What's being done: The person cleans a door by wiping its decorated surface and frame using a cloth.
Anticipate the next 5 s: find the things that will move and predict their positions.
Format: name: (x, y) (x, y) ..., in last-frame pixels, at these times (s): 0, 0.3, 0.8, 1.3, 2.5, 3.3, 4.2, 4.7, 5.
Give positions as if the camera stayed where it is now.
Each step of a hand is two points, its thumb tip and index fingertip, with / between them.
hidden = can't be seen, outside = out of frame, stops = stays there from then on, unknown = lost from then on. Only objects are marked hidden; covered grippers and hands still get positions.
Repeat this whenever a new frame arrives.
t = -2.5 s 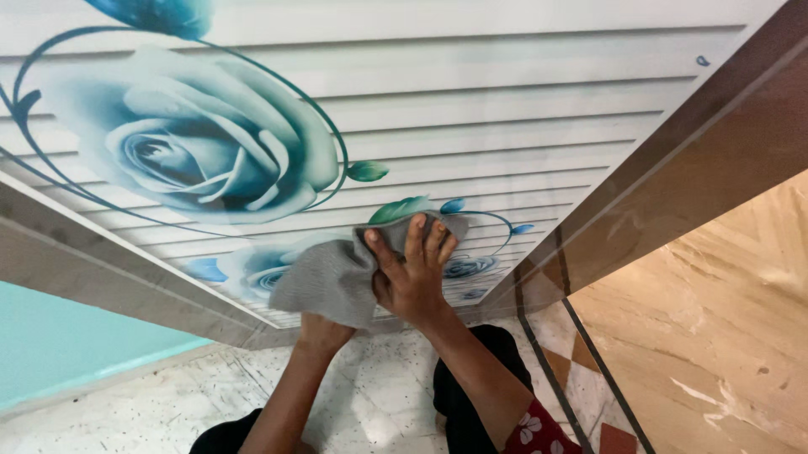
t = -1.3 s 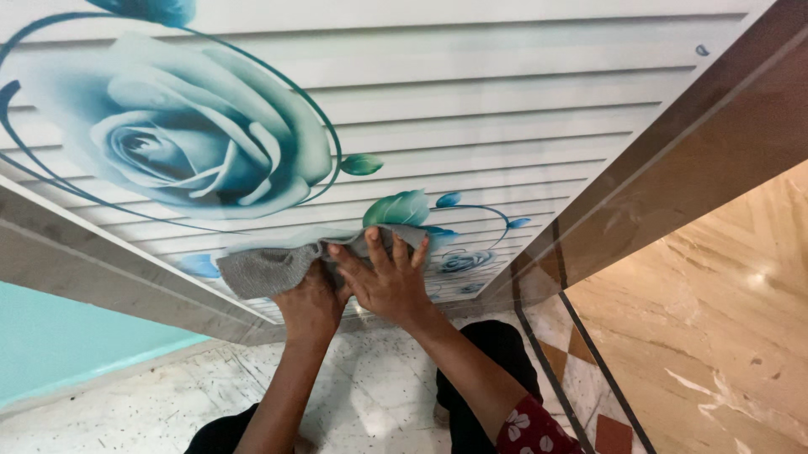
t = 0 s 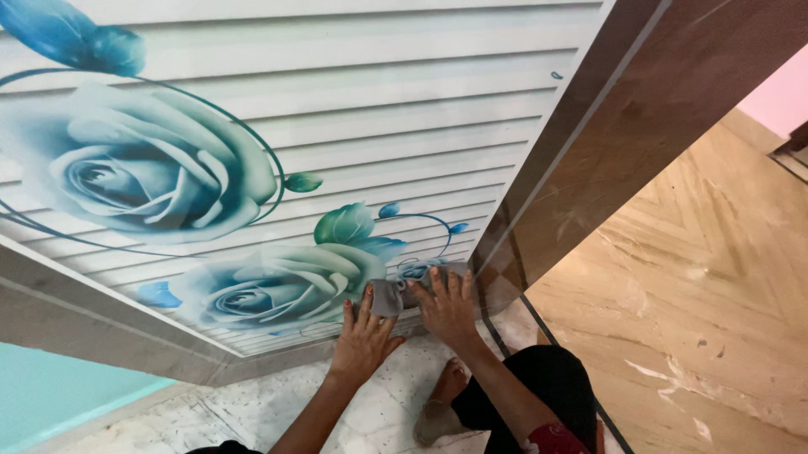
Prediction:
gray cleaning cloth: (410, 289) (416, 281) (389, 255) (312, 261) (273, 317) (402, 303) (328, 292) (322, 277) (399, 257)
left hand: (404, 340)/(392, 306) (405, 314)/(404, 287) (373, 292)/(358, 271) (311, 297)/(277, 269) (320, 331)/(296, 303) (379, 361)/(377, 322) (315, 338)/(303, 308) (295, 315)/(271, 304) (294, 308)/(253, 289)
right hand: (421, 297)/(410, 281) (429, 284)/(435, 257) (402, 264)/(421, 232) (329, 273)/(333, 237) (312, 333)/(288, 311) (408, 327)/(416, 286) (306, 309)/(330, 272) (308, 281)/(290, 263) (371, 271)/(395, 232)

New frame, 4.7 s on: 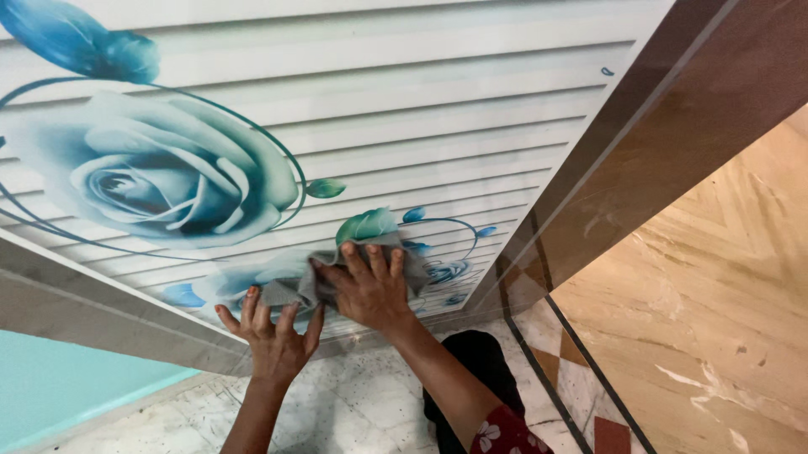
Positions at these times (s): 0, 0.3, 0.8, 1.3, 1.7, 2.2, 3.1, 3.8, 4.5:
gray cleaning cloth: (347, 271) (426, 254) (571, 242) (429, 272) (225, 209) outside (575, 233) (365, 280) (568, 225)
left hand: (319, 309)/(296, 297) (318, 301)/(279, 282) (325, 305)/(264, 287) (323, 315)/(265, 289) (314, 315)/(258, 296) (313, 319)/(251, 294) (316, 312)/(255, 289) (311, 316)/(257, 289) (317, 317)/(255, 296)
right hand: (333, 275)/(316, 257) (397, 267)/(423, 228) (559, 224)/(609, 215) (397, 261)/(453, 238) (173, 250)/(99, 216) outside (525, 201)/(571, 170) (332, 287)/(321, 271) (516, 210)/(563, 199)

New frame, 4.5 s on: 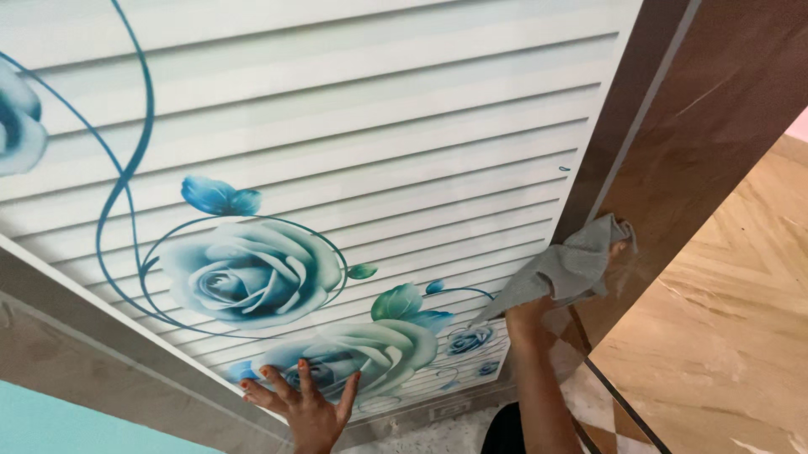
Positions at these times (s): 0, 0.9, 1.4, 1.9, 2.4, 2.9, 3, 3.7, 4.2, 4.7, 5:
gray cleaning cloth: (568, 267) (162, 174) (487, 76) outside (623, 115) (79, 272) (70, 315) (475, 235) (636, 230) (525, 300) (451, 327)
left hand: (356, 379)/(302, 362) (355, 389)/(301, 373) (343, 386)/(295, 365) (340, 383)/(292, 363) (349, 383)/(298, 360) (349, 386)/(299, 367) (350, 390)/(303, 364) (349, 382)/(297, 363) (348, 373)/(293, 355) (354, 367)/(304, 353) (344, 364)/(309, 350)
right hand: (519, 260)/(560, 245) (153, 249)/(40, 204) unknown

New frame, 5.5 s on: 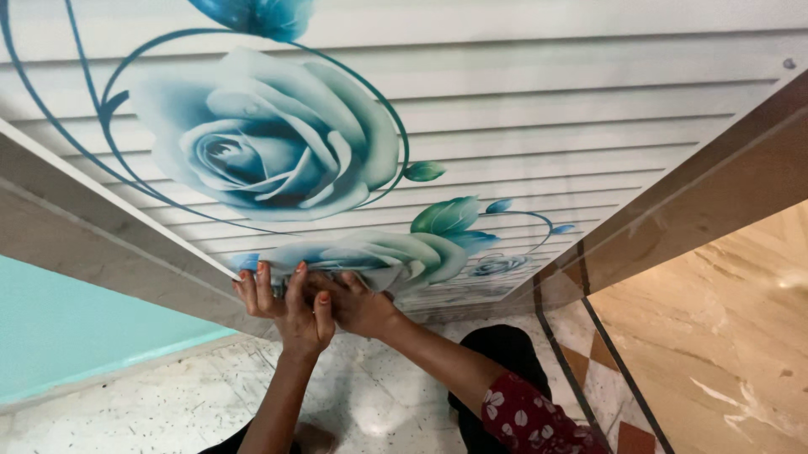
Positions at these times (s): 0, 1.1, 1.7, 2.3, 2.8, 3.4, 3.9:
gray cleaning cloth: (351, 280) (670, 267) (449, 313) (394, 316) (673, 282) (446, 245) (379, 256)
left hand: (321, 293)/(300, 264) (332, 283)/(314, 267) (330, 284)/(312, 266) (341, 298)/(312, 270) (343, 289)/(304, 269) (345, 287)/(304, 270) (344, 295)/(305, 271)
right hand: (328, 299)/(311, 281) (620, 237)/(651, 230) (436, 279)/(439, 264) (398, 280)/(384, 267) (655, 238)/(631, 212) (400, 243)/(435, 218) (335, 260)/(330, 218)

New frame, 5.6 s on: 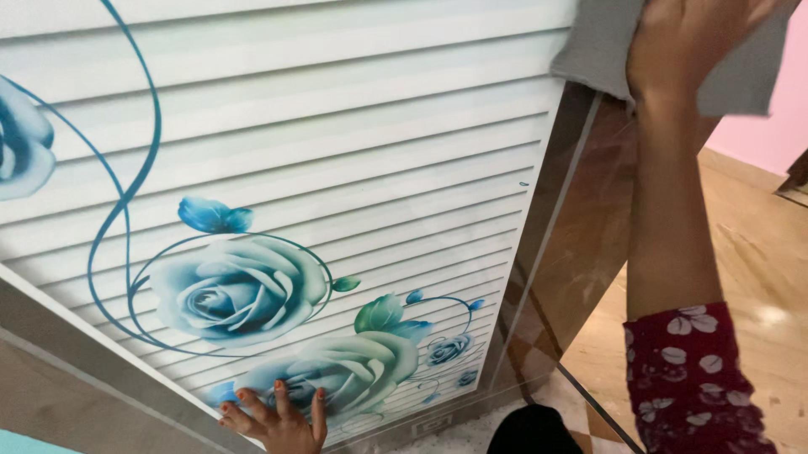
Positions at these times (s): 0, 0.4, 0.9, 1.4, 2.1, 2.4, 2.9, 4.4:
gray cleaning cloth: (669, 53) (562, 105) (100, 293) (347, 224) (641, 189) (539, 246) (294, 347) (558, 286)
right hand: outside (521, 90)/(582, 45) (77, 376)/(0, 298) (301, 280)/(284, 219) (636, 166)/(699, 161) (536, 218)/(602, 208) (260, 371)/(262, 338) (519, 286)/(536, 264)

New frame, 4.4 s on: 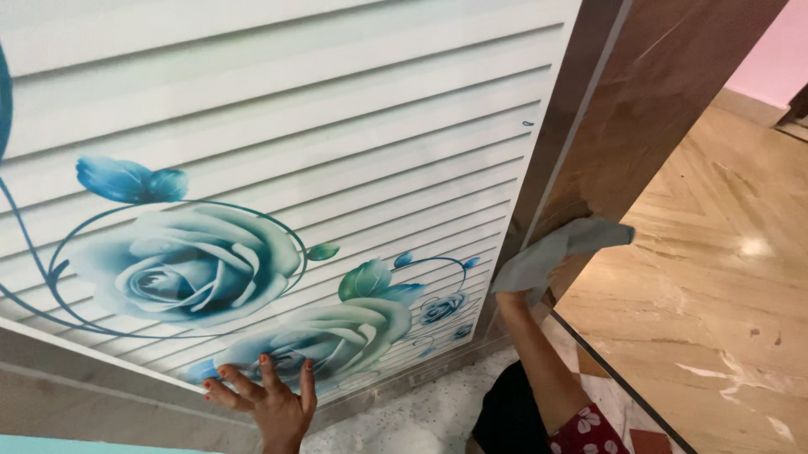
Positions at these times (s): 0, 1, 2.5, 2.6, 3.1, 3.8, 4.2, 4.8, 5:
gray cleaning cloth: (555, 252) (332, 366) (498, 272) (469, 278) (345, 334) (431, 331) (466, 305) (336, 358) (312, 364)
left hand: (309, 366)/(265, 354) (294, 375)/(262, 353) (303, 359)/(251, 354) (301, 356)/(248, 352) (297, 366)/(250, 348) (301, 359)/(264, 350) (300, 361)/(265, 352) (297, 367)/(262, 351) (288, 368)/(255, 353)
right hand: (514, 252)/(533, 228) (302, 383)/(286, 365) (494, 267)/(532, 243) (463, 281)/(502, 253) (321, 355)/(326, 321) (422, 336)/(397, 341) (448, 327)/(436, 305) (319, 384)/(299, 370) (292, 389)/(274, 370)

